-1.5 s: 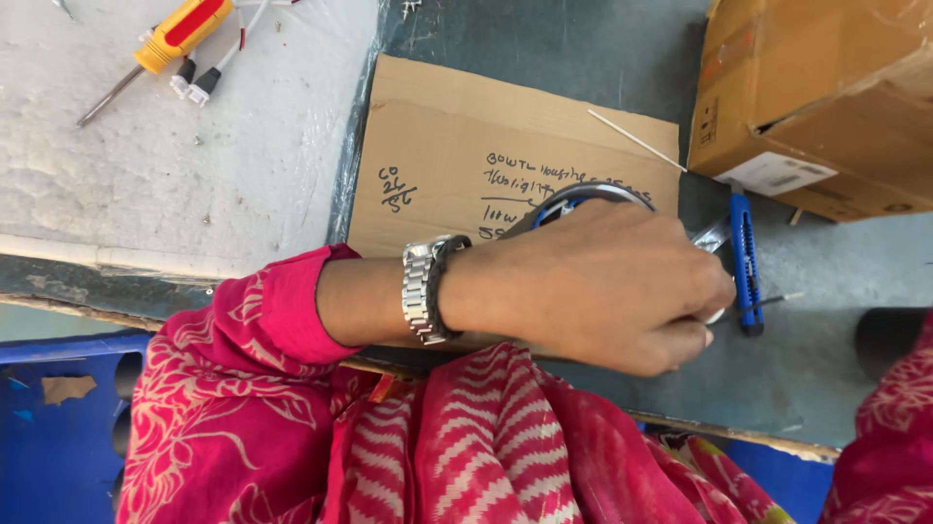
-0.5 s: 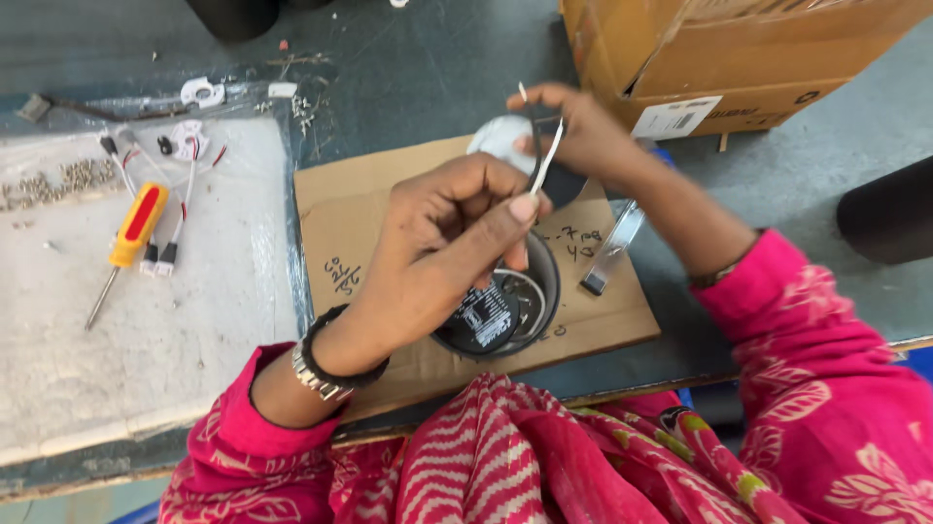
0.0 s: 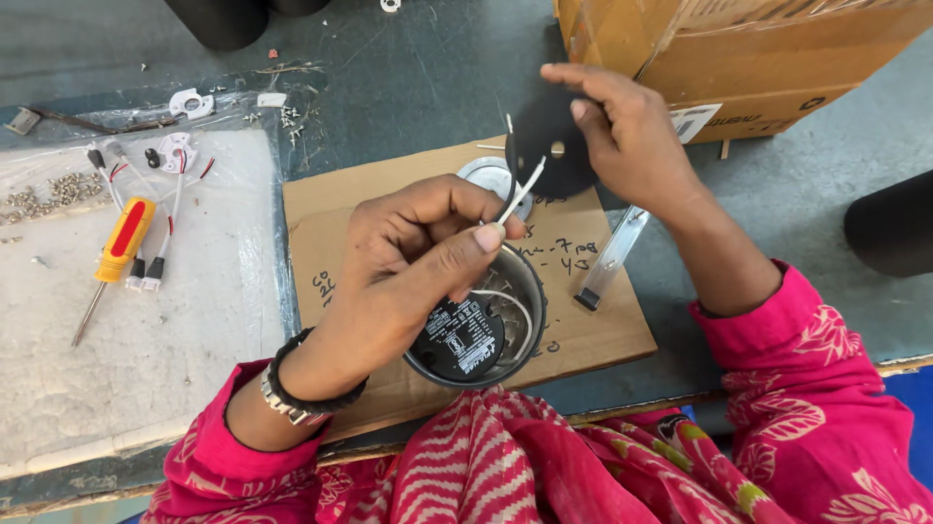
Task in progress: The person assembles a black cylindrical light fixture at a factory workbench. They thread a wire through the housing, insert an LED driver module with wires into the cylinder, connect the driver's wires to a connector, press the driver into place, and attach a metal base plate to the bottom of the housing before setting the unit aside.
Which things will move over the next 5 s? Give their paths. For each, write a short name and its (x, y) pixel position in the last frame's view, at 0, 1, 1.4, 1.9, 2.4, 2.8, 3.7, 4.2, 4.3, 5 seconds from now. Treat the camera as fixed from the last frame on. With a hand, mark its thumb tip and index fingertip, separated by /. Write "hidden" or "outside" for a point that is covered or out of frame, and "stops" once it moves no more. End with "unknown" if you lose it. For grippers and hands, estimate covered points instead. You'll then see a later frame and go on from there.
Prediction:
black cylindrical housing with wired driver: (475, 320) (484, 330) (490, 331) (497, 330) (503, 332) (471, 324) (429, 324) (426, 303) (434, 304) (471, 328)
black round base plate: (555, 146) (579, 203) (574, 197) (568, 187) (537, 225) (471, 294) (480, 311) (455, 297) (461, 299) (480, 320)
left hand: (489, 234)/(512, 235) (519, 283)/(516, 292) (515, 248)/(503, 254) (506, 235)/(491, 247) (538, 253)/(517, 243) (405, 264)/(400, 214) (435, 378)/(400, 256) (450, 341)/(375, 236) (453, 355)/(384, 239) (502, 344)/(421, 267)
right hand: (575, 119)/(548, 90) (680, 194)/(565, 166) (693, 188)/(567, 130) (696, 174)/(562, 103) (649, 283)/(536, 200) (559, 396)/(495, 257) (473, 405)/(430, 319) (445, 378)/(405, 299) (453, 381)/(413, 305) (469, 391)/(429, 325)

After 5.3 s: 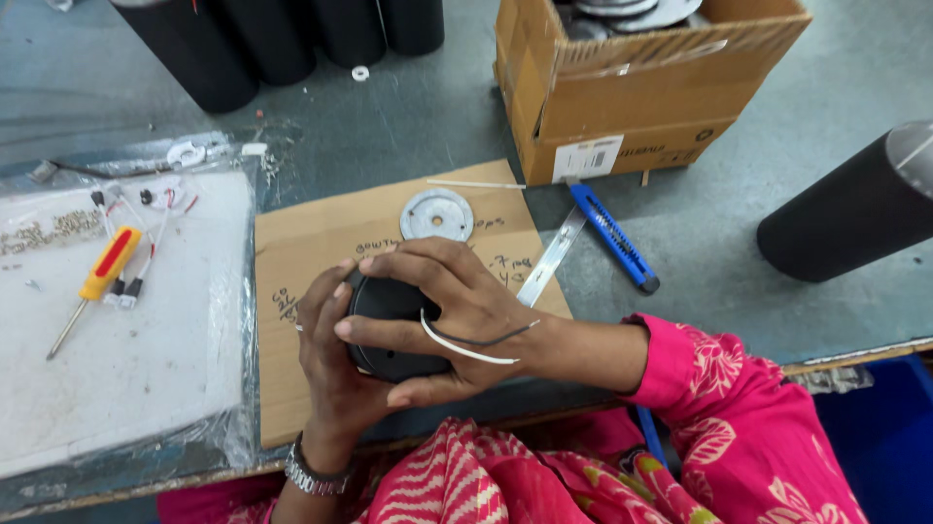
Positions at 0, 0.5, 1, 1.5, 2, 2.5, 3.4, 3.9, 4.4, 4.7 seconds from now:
black cylindrical housing with wired driver: (394, 335) (395, 325) (385, 372) (380, 376) (412, 284) (413, 250) (396, 323) (413, 244) (412, 259) (391, 324)
black round base plate: (398, 326) (403, 314) (394, 366) (401, 369) (438, 281) (459, 213) (450, 278) (466, 202) (467, 209) (446, 300)
left hand: (433, 367)/(341, 288) (430, 339)/(339, 300) (418, 414)/(356, 294) (440, 419)/(330, 373) (447, 324)/(387, 222) (464, 280)/(385, 190) (481, 351)/(367, 277) (492, 239)/(408, 174) (485, 247)/(403, 201) (464, 363)/(376, 287)
right hand: (391, 404)/(350, 327) (396, 377)/(357, 304) (390, 441)/(346, 392) (408, 423)/(351, 365) (451, 340)/(402, 277) (448, 261)/(423, 199) (435, 329)/(419, 246) (448, 231)/(439, 169) (426, 221)/(443, 169) (425, 348)/(412, 286)

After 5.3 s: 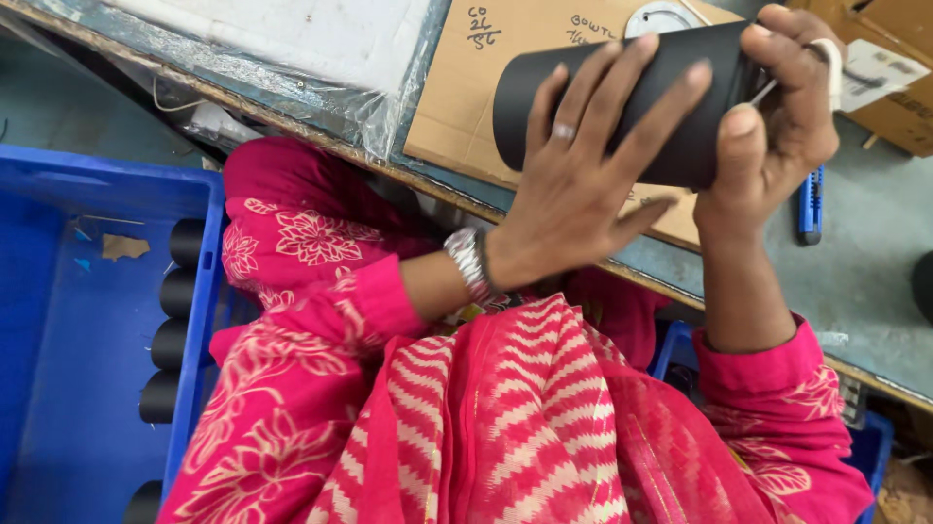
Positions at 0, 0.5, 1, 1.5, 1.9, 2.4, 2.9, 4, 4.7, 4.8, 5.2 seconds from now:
black cylindrical housing with wired driver: (620, 109) (665, 68) (647, 68) (647, 99) (639, 136) (614, 139) (628, 135) (613, 131) (626, 133) (624, 118) (615, 100)
black round base plate: (751, 95) (780, 54) (778, 41) (763, 100) (765, 145) (658, 192) (737, 168) (703, 177) (656, 177) (649, 160) (677, 122)
left hand: (673, 208)/(694, 94) (706, 142)/outside (720, 142)/(728, 9) (671, 182)/(737, 13) (676, 194)/(759, 94) (615, 226)/(714, 102) (673, 199)/(742, 90) (642, 218)/(706, 103) (602, 220)/(704, 110) (613, 204)/(722, 91) (650, 191)/(696, 27)
right hand: (740, 120)/(751, 41) (749, 97)/(777, 10) (754, 47)/outside (723, 127)/(753, 50) (774, 134)/(777, 97) (626, 262)/(595, 211) (740, 177)/(741, 92) (692, 211)/(665, 133) (606, 255)/(569, 227) (609, 242)/(566, 212) (678, 161)/(638, 74)

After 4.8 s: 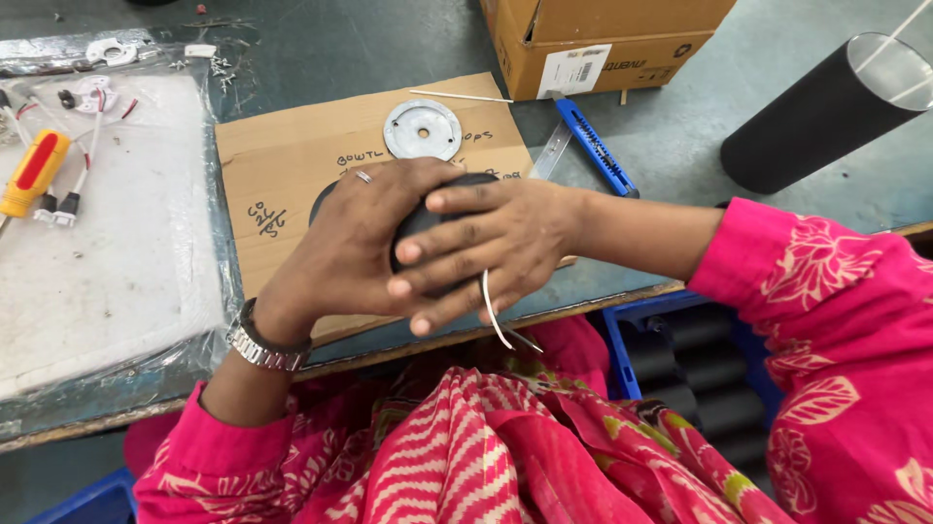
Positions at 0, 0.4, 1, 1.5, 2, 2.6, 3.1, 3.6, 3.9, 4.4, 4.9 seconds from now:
black cylindrical housing with wired driver: (408, 226) (387, 224) (406, 230) (363, 208) (395, 214) (407, 188) (398, 200) (414, 217) (406, 227) (403, 233) (410, 240)
black round base plate: (455, 237) (440, 214) (492, 205) (387, 192) (425, 198) (451, 170) (464, 179) (495, 198) (489, 211) (447, 219) (494, 233)
clear pen tool with two pins: (550, 154) (550, 154) (550, 154) (534, 175) (521, 126) (461, 81) (453, 131) (503, 172) (503, 202) (446, 199) (506, 250)
left hand: (450, 290)/(455, 173) (472, 259)/(401, 147) (487, 264)/(450, 158) (415, 267)/(313, 148) (432, 265)/(365, 148) (445, 244)/(396, 113) (455, 251)/(411, 118) (479, 261)/(449, 144) (473, 271)/(444, 162) (443, 283)/(389, 167) (466, 282)/(436, 187)
right hand: (473, 315)/(418, 320) (460, 241)/(390, 196) (482, 180)/(462, 118) (530, 161)/(556, 119) (531, 160)/(534, 119) (478, 141)/(467, 71) (479, 176)/(468, 127) (492, 160)/(498, 76) (496, 168)/(504, 121) (459, 227)/(470, 177) (495, 235)/(488, 168)

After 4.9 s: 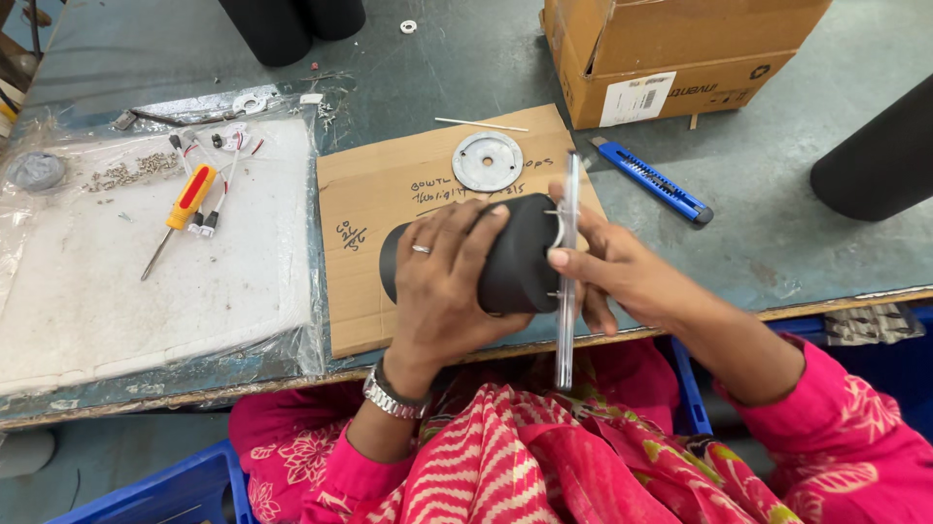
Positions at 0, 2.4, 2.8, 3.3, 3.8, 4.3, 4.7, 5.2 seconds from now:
black cylindrical housing with wired driver: (474, 258) outside hidden hidden hidden hidden hidden hidden
clear pen tool with two pins: (567, 271) hidden hidden (594, 223) stops
left hand: (526, 301)/(499, 209) outside outside unknown
right hand: (556, 256)/(552, 192) (466, 321)/(435, 325) (327, 393)/(315, 386) (683, 449)/(669, 442) unknown

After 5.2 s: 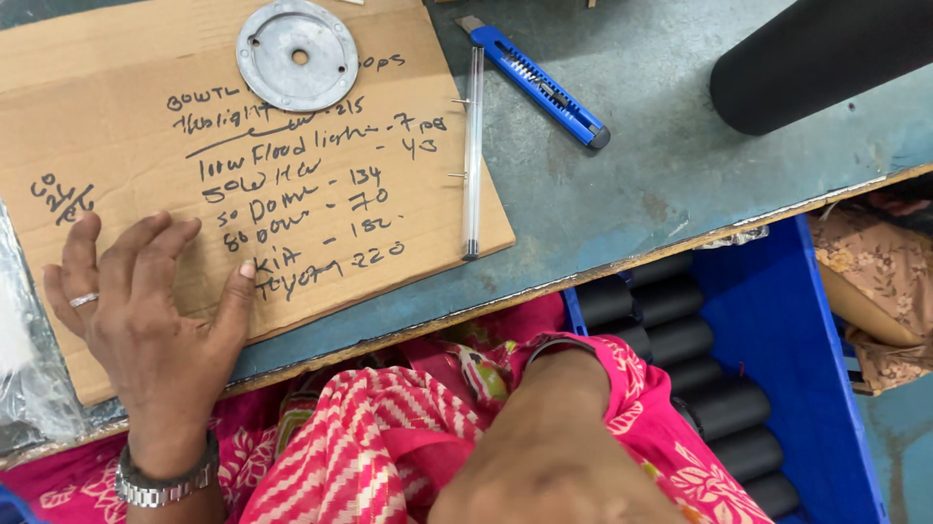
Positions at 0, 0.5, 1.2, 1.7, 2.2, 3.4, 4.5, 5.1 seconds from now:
black cylinder holding screws and sticks: (816, 58) (816, 58) (816, 58) (816, 58) (808, 31) (744, 1) stops
left hand: (250, 268)/(198, 232) (247, 269)/(204, 243) (250, 272)/(209, 249) (252, 251)/(209, 216) (232, 226)/(174, 192) (113, 218)/(122, 210) (251, 224)/(261, 194) (324, 255)/(319, 220)

